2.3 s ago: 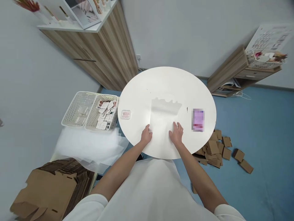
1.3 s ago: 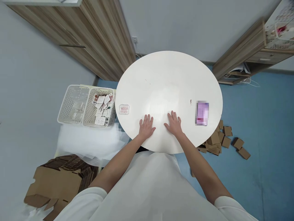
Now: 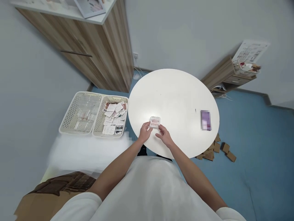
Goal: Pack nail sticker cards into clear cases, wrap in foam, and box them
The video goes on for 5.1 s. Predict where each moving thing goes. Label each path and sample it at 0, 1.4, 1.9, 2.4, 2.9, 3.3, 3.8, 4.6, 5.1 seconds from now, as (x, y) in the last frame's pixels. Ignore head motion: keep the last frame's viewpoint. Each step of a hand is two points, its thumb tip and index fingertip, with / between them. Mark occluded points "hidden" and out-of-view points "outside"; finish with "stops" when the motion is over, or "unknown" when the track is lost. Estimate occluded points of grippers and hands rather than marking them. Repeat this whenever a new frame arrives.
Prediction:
white foam wrapping sheet: (164, 125) (188, 131) (184, 136) (180, 134) (182, 129) (182, 132) (181, 141) (179, 136) (178, 133)
clear case with nail sticker card: (155, 122) (168, 132) (168, 132) (168, 132) (167, 136) (167, 136) (167, 142) (166, 136) (167, 136)
left hand: (151, 128)/(151, 122) (166, 142)/(167, 141) (163, 144)/(163, 145) (161, 136)/(160, 138) (163, 137)/(169, 136) (169, 146)/(170, 140) (169, 151)/(170, 145) (166, 137)/(166, 135) (159, 135)/(158, 133)
right hand: (156, 134)/(158, 125) (179, 142)/(177, 143) (182, 147)/(179, 148) (182, 140)/(180, 142) (178, 142)/(174, 139) (173, 146)/(173, 141) (173, 152)/(174, 147) (174, 138)/(174, 135) (182, 135)/(182, 130)

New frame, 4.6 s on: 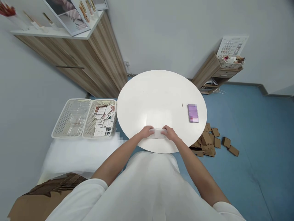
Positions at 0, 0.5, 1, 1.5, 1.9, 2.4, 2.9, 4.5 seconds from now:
white foam wrapping sheet: (158, 127) (158, 127) (158, 129) (158, 133) (156, 130) (157, 129) (158, 128) (149, 131)
left hand: (154, 132)/(154, 131) (148, 131)/(147, 130) (156, 139)/(158, 132) (157, 142)/(157, 137) (150, 131)/(148, 132) (145, 131)/(145, 129) (156, 140)/(160, 132) (145, 135)/(140, 130)
right hand: (162, 133)/(162, 130) (170, 130)/(170, 125) (162, 140)/(160, 133) (161, 142)/(161, 138) (162, 131)/(162, 131) (168, 128)/(169, 124) (165, 130)/(166, 126) (157, 138)/(155, 129)

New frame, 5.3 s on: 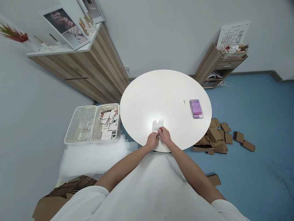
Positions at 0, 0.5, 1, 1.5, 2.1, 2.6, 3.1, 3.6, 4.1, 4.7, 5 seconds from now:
white foam wrapping sheet: (158, 127) (158, 128) (159, 131) (161, 137) (160, 132) (160, 131) (150, 127) (130, 114) stops
left hand: (158, 138)/(160, 138) (157, 138)/(161, 132) (159, 141)/(160, 133) (159, 141)/(161, 137) (156, 135)/(156, 132) (156, 135)/(154, 135) (147, 132)/(146, 131) (129, 121)/(126, 118) (131, 124)/(123, 118) (139, 144)/(137, 141) (125, 162)/(123, 157)
right hand: (160, 132)/(159, 130) (162, 134)/(160, 128) (162, 142)/(158, 133) (165, 141)/(164, 141) (165, 137)/(165, 129) (163, 141)/(163, 133) (153, 135)/(153, 128) (131, 122)/(132, 115) (132, 124)/(133, 116) (145, 139)/(144, 135) (136, 152)/(134, 148)

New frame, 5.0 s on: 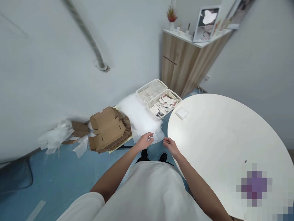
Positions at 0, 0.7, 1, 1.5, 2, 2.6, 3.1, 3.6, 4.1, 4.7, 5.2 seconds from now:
brown cardboard mailer box: (107, 129) (107, 129) (105, 130) (104, 127) (101, 124) (113, 126) (160, 124) (200, 147) (203, 146) stops
left hand: (154, 139)/(154, 135) (104, 142)/(103, 141) (108, 145)/(106, 140) (108, 140)/(111, 142) (102, 141)/(106, 142) (117, 144)/(120, 143) (149, 140)/(135, 123) unknown
right hand: (163, 142)/(163, 138) (125, 131)/(124, 125) (124, 128)/(124, 126) (122, 124)/(124, 123) (111, 145)/(114, 139) (131, 129)/(133, 123) (176, 140)/(177, 132) (209, 170)/(216, 166) (214, 171)/(213, 167) (219, 170)/(227, 172) (223, 152)/(222, 151)

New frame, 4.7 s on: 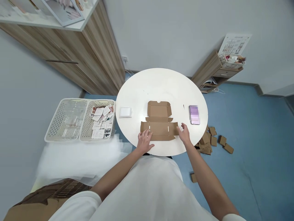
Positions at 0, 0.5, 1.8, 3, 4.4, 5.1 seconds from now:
brown cardboard mailer box: (159, 123) (160, 121) (156, 128) (155, 132) (157, 130) (157, 130)
left hand: (154, 145)/(154, 133) (155, 140)/(155, 128) (148, 145)/(147, 127) (145, 137)/(145, 132) (151, 149)/(147, 128) (153, 151)/(149, 130)
right hand: (178, 127)/(182, 123) (172, 113)/(172, 112) (160, 147)/(161, 127) (156, 151)/(159, 132) (173, 141)/(174, 136) (168, 140)/(168, 141)

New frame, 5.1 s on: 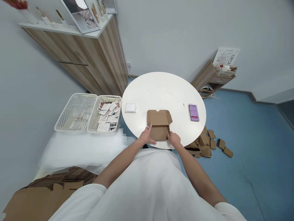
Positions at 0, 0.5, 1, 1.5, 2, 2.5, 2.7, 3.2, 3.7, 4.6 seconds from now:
white foam wrapping sheet: (130, 107) (130, 107) (130, 107) (130, 107) (130, 107) (130, 107) (131, 108) (138, 112) (168, 118) (167, 121)
brown cardboard mailer box: (159, 125) (163, 125) (167, 117) (167, 114) stops
left hand: (156, 144)/(151, 125) (159, 141)/(150, 126) (162, 132)/(160, 124) (162, 131)/(156, 122) (147, 126)/(143, 124) (131, 112)/(124, 112) (130, 110)/(125, 110) (134, 115)/(133, 115) (164, 121)/(164, 118) (155, 107)/(155, 111)
right hand: (169, 135)/(169, 137) (170, 136)/(172, 135) (174, 132)/(175, 126) (174, 131)/(175, 124) (180, 126)/(182, 122) (140, 111)/(142, 110) (134, 109)/(138, 108) (142, 114)/(144, 112) (172, 122)/(172, 119) (184, 110)/(179, 113)

